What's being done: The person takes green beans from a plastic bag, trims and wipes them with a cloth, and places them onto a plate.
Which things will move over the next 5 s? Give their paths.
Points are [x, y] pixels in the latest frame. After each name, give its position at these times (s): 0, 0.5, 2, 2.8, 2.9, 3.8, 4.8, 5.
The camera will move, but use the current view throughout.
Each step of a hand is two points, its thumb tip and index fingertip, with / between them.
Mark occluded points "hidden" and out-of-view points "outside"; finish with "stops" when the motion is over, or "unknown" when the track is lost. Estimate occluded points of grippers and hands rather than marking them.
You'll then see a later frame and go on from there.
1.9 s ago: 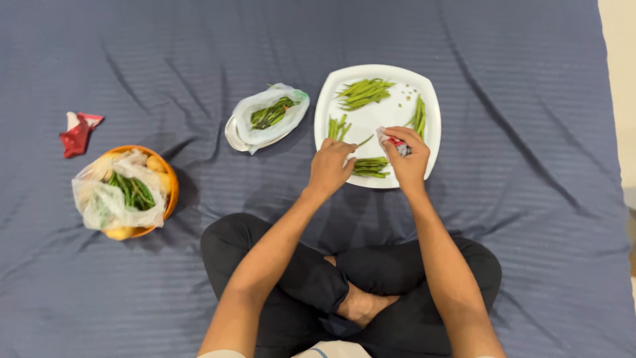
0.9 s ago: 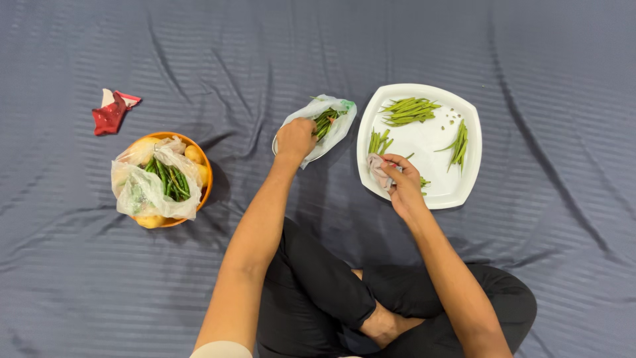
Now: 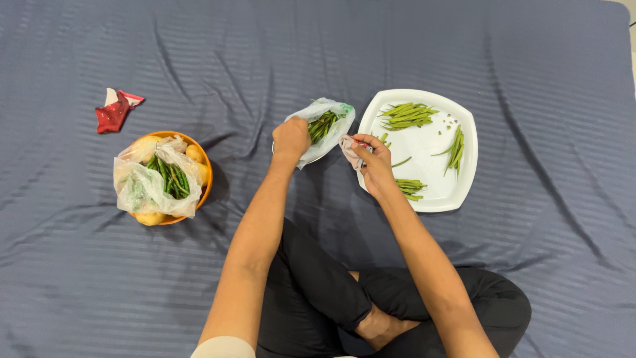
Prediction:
small red and white cloth: [351, 150] [345, 146] [409, 179] [425, 179] [412, 179] [420, 177] [398, 174] [419, 187]
left hand: [302, 131]/[302, 129] [303, 131]/[303, 129] [403, 170]/[404, 173] [401, 169]/[404, 167] [402, 169]/[406, 168] [403, 168]/[400, 175] [387, 168]/[381, 163] [403, 174]/[394, 175]
right hand: [354, 145]/[354, 138] [347, 142]/[348, 135] [409, 188]/[406, 166] [426, 187]/[426, 169] [419, 192]/[415, 174] [421, 192]/[429, 168] [399, 191]/[413, 165] [411, 197]/[426, 176]

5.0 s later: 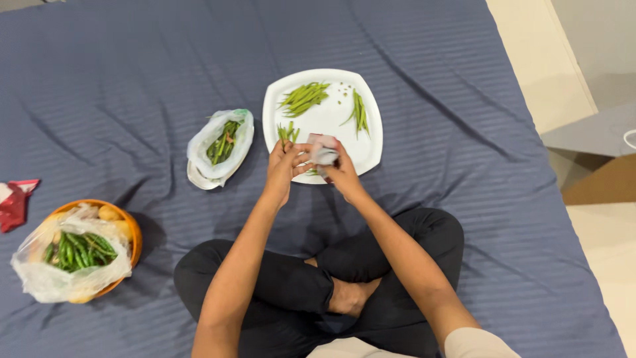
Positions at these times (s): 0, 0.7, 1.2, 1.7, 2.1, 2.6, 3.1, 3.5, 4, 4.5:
small red and white cloth: [322, 151] [321, 157] [322, 157] [309, 161] [315, 157] [327, 145] [310, 151] [321, 150] [316, 160] [327, 144]
green bean: hidden hidden hidden hidden hidden hidden hidden hidden [305, 143] [292, 151]
left hand: [297, 146]/[291, 150] [312, 169]/[297, 164] [321, 173]/[312, 154] [311, 164]/[291, 161] [297, 152]/[287, 158] [296, 150]/[300, 145] [300, 149]/[310, 153] [302, 158]/[314, 147] [304, 152]/[304, 148] [297, 147]/[302, 146]
right hand: [323, 163]/[330, 139] [311, 160]/[327, 139] [322, 156]/[326, 139] [308, 171]/[304, 144] [316, 159]/[308, 145] [329, 146]/[327, 132] [317, 165]/[304, 152] [317, 158]/[315, 144] [308, 158]/[308, 147] [327, 154]/[318, 138]

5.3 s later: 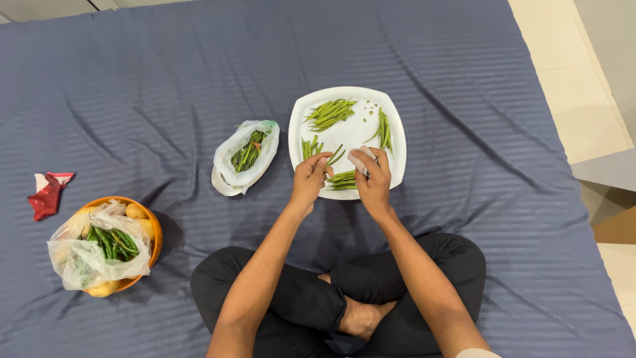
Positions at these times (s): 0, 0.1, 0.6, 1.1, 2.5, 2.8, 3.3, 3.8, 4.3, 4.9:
small red and white cloth: [361, 160] [357, 163] [344, 169] [355, 161] [358, 158] [393, 151] [386, 154] [366, 164] [357, 166] [358, 166]
green bean: [334, 155] [333, 156] [337, 158] [335, 164] [337, 163] [319, 155] stops
left hand: [325, 160]/[334, 156] [325, 159]/[333, 158] [331, 163]/[341, 165] [334, 166]/[342, 163] [334, 175]/[344, 165] [316, 164]/[317, 157] [318, 169]/[311, 166] [236, 162]/[238, 157] [242, 163]/[238, 159] [247, 154]/[249, 150]
right hand: [360, 168]/[354, 152] [355, 172]/[348, 156] [347, 178]/[336, 163] [356, 172]/[349, 154] [359, 171]/[352, 153] [387, 150]/[386, 139] [380, 157]/[380, 144] [359, 162]/[359, 153] [352, 162]/[353, 153] [353, 162]/[353, 151]

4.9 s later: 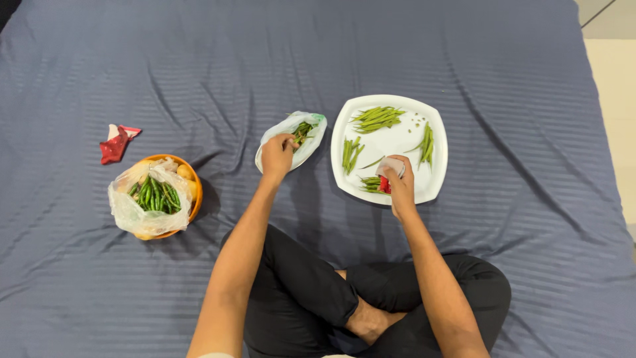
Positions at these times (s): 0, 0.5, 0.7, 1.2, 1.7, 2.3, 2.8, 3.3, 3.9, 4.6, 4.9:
small red and white cloth: [390, 171] [370, 171] [368, 169] [365, 175] [373, 171] [378, 169] [367, 172] [377, 168] stops
green bean: [295, 142] [323, 150] [335, 153] [365, 161] [361, 165] [367, 158] hidden hidden [367, 164] stops
left hand: [290, 142]/[292, 138] [355, 167]/[358, 166] [353, 166]/[357, 169] [356, 166]/[359, 169] [354, 163]/[357, 164] [356, 166]/[360, 161] [357, 168]/[366, 170] [359, 170]/[367, 169] stops
right hand: [386, 167]/[388, 157] [369, 174]/[367, 162] [370, 176]/[365, 159] [368, 182]/[363, 164] [371, 171]/[371, 160] [375, 173]/[376, 162] [366, 179]/[361, 166] [381, 176]/[372, 160] stops

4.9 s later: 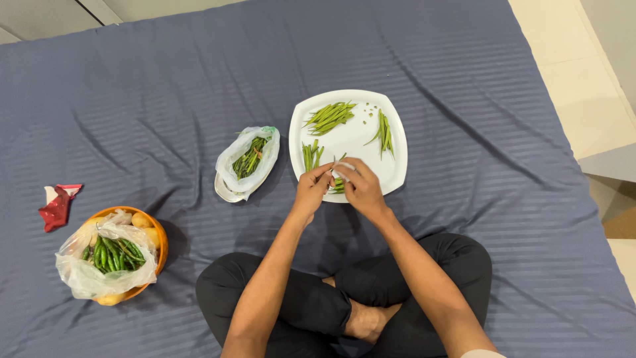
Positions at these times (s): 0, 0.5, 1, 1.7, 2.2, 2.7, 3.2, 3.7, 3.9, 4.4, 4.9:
small red and white cloth: [342, 170] [344, 170] [343, 168] [350, 163] [353, 179] [353, 183] [356, 181] [357, 179] [360, 174] [341, 170] [343, 172]
green bean: [333, 162] hidden hidden hidden [338, 175] [343, 167] [346, 167] [343, 167] [338, 161] [335, 164] [334, 166]
left hand: [331, 173]/[336, 164] [331, 173]/[337, 164] [332, 175]/[340, 166] [330, 174]/[339, 166] [335, 177]/[341, 174] [332, 175]/[337, 172] [334, 177]/[338, 177] [333, 177]/[333, 169] stops
right hand: [347, 176]/[336, 164] [344, 174]/[337, 163] [350, 176]/[337, 163] [353, 168]/[341, 158] [342, 174]/[340, 170] [340, 174]/[340, 173] [344, 171]/[346, 173] [350, 166]/[351, 167] [358, 158]/[357, 157] [345, 175]/[336, 162] [345, 178]/[337, 165]

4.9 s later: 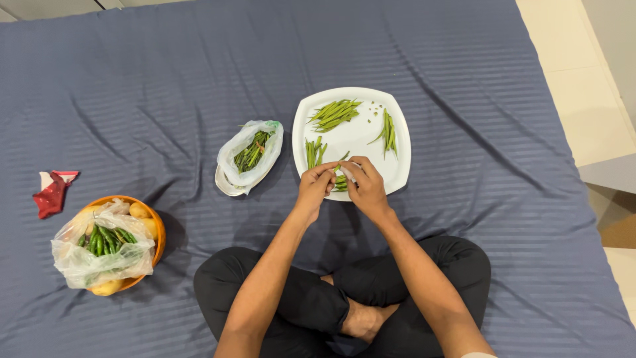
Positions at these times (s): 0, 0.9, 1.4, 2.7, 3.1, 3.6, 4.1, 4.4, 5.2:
small red and white cloth: [348, 171] [358, 165] [392, 156] [368, 171] [362, 170] [351, 176] [349, 177] [347, 176] [361, 175]
green bean: [338, 164] [341, 166] [352, 177] hidden hidden hidden hidden hidden hidden
green bean: hidden hidden hidden hidden [304, 158] [338, 173] [336, 172] [337, 172] [346, 165]
left hand: [333, 172]/[340, 164] [336, 172]/[346, 167] [343, 186]/[348, 180] [251, 157]/[250, 154] [303, 162]/[304, 159] [337, 175]/[341, 170] [337, 173]/[342, 170] [337, 173]/[342, 170] [338, 171]/[339, 165]
right hand: [349, 177]/[342, 163] [358, 169]/[353, 156] [388, 151]/[388, 142] [364, 165]/[367, 154] [355, 171]/[356, 161] [352, 180]/[347, 167] [350, 179]/[344, 167] [349, 181]/[341, 169] [357, 168]/[358, 157]

